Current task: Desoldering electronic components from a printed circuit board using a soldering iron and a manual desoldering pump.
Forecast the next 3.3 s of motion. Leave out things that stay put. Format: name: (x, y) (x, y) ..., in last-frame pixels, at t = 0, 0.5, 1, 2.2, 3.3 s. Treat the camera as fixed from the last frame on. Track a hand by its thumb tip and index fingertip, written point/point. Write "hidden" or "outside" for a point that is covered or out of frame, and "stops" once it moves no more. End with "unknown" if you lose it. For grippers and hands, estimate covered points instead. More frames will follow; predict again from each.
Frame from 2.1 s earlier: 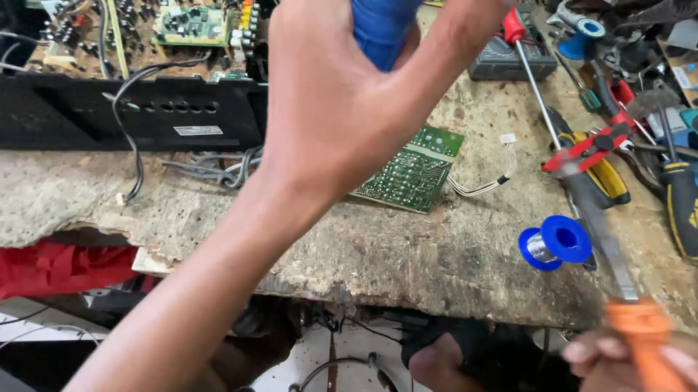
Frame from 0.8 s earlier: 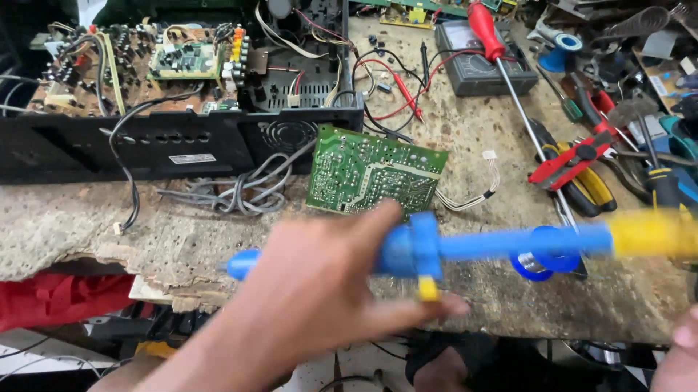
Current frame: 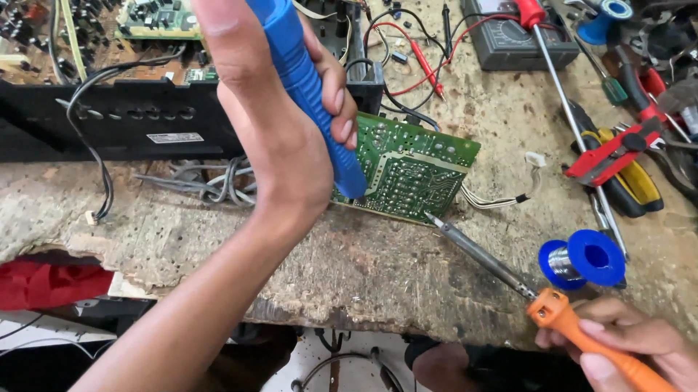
blue desoldering pump: (281, 38) (280, 50) (276, 51) (300, 86) hidden
orange-handled soldering iron: (551, 310) (546, 309) (549, 310) (529, 330) (553, 340)
left hand: (219, 33)/(316, 67) (225, 38)/(323, 73) (221, 41)/(323, 82) (256, 65)/(328, 85) (344, 165)/(412, 121)
right hand: (588, 353)/(565, 327) (580, 354)/(560, 326) (584, 356)/(564, 326) (554, 380)/(537, 340) (561, 376)/(557, 365)

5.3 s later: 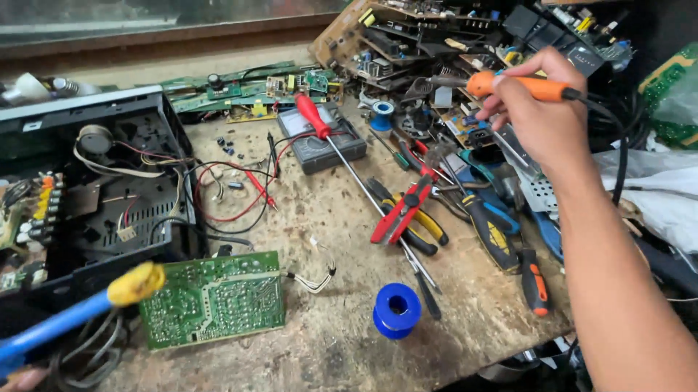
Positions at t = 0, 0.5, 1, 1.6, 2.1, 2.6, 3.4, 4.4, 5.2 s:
orange-handled soldering iron: (489, 84) (420, 105) (321, 151) stops
green and brown circuit board: (213, 299) (213, 299) (213, 299) (195, 315) (207, 335) (194, 327) (213, 323) (241, 313) (261, 307)
right hand: (498, 80)/(508, 83) (420, 96)/(430, 91) (258, 361)/(224, 244) (258, 358)/(202, 260) (254, 382)/(173, 271) (242, 344)/(260, 294) (264, 323)/(272, 301) (310, 306)/(303, 294) (320, 303)/(306, 279)

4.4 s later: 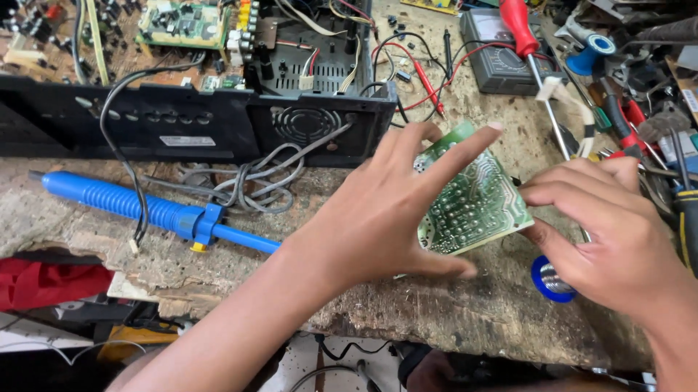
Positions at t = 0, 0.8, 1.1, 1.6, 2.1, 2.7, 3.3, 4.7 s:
green and brown circuit board: (458, 198) (469, 201) (452, 195) (451, 199) (438, 204) (436, 205) (422, 194) (413, 191)
left hand: (472, 280)/(497, 130) (465, 267)/(488, 141) (393, 211)/(513, 164) (417, 197)/(517, 164) (412, 191)/(411, 145) (348, 184)/(362, 173) (310, 195)/(330, 206) (389, 264)/(342, 198)
right hand: (520, 224)/(524, 208) (531, 225)/(522, 193) (523, 229)/(511, 210) (505, 232)/(510, 235) (503, 234)/(508, 239) (503, 231)/(508, 233) (483, 218)/(496, 214) (489, 205)/(479, 173)

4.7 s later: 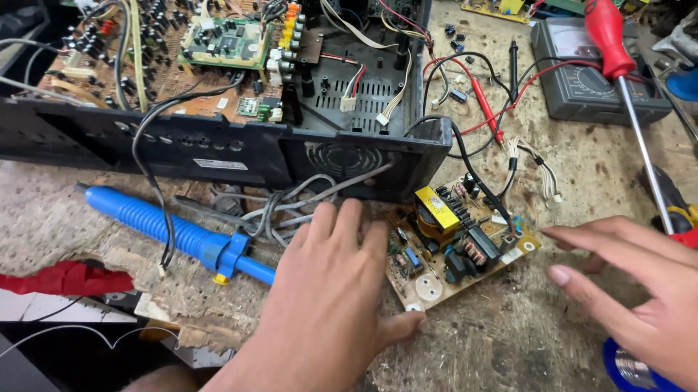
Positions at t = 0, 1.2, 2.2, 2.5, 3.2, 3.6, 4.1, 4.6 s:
green and brown circuit board: (458, 240) (445, 242) (446, 246) (457, 250) (458, 236) (456, 234) (501, 230) (493, 230)
left hand: (422, 326)/(375, 243) (403, 321)/(390, 217) (425, 320)/(406, 208) (430, 318)/(428, 208) (440, 292)/(412, 204) (419, 288)/(385, 250) (411, 280)/(388, 235) (421, 285)/(401, 232)
right hand: (554, 273)/(544, 229) (549, 300)/(533, 232) (517, 266)/(508, 239) (539, 257)/(533, 242) (540, 259)/(532, 222) (484, 272)/(485, 236) (549, 239)/(543, 217) (568, 240)/(554, 213)

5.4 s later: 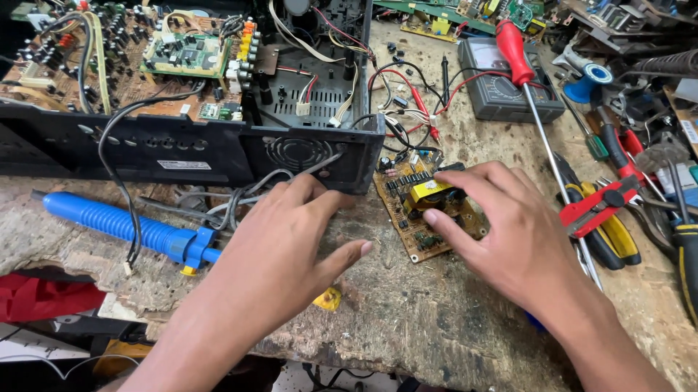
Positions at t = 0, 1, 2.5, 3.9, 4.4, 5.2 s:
green and brown circuit board: (430, 205) (451, 217) (466, 208) (475, 211) (432, 215) (441, 183)
left hand: (368, 250)/(346, 207) (392, 268)/(387, 221) (426, 214)/(403, 205) (402, 182)/(377, 213) (414, 177)/(405, 175) (386, 230)/(326, 259)
right hand: (432, 220)/(441, 176) (477, 220)/(469, 185) (476, 229)/(470, 187) (546, 180)/(546, 168) (413, 130)/(398, 139) (494, 196)/(496, 135)

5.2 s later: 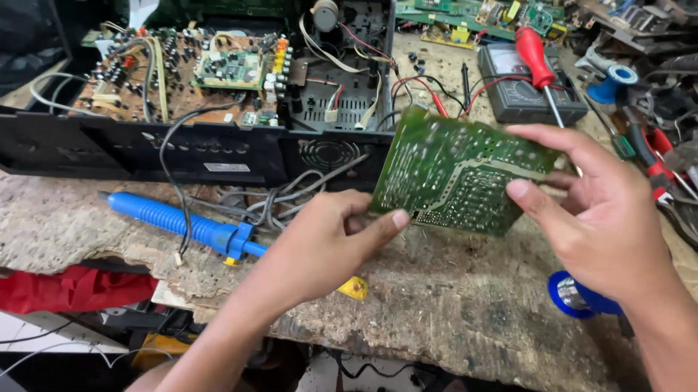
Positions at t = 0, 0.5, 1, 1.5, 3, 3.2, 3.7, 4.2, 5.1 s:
blue desoldering pump: (230, 237) (230, 237) (226, 237) (337, 277) (474, 244) (390, 109) (359, 120) (376, 136) (436, 126)
green and brown circuit board: (460, 174) (447, 216) (443, 216) (443, 216) (443, 216) (443, 216) (466, 202) (477, 176) (471, 177)
left hand: (410, 219)/(357, 244) (269, 230)/(260, 185) (181, 254)/(211, 218) (267, 305)/(293, 238) (440, 275)/(425, 246) (410, 145)/(393, 174) (344, 136)/(368, 169) (377, 151)/(382, 181) (463, 157)/(436, 148)
right hand: (511, 188)/(511, 132) (486, 230)/(472, 178) (533, 207)/(529, 159) (541, 298)/(483, 252) outside (510, 182)/(502, 150) (497, 133)/(493, 144) (530, 122)/(523, 134) (509, 127)/(508, 148)

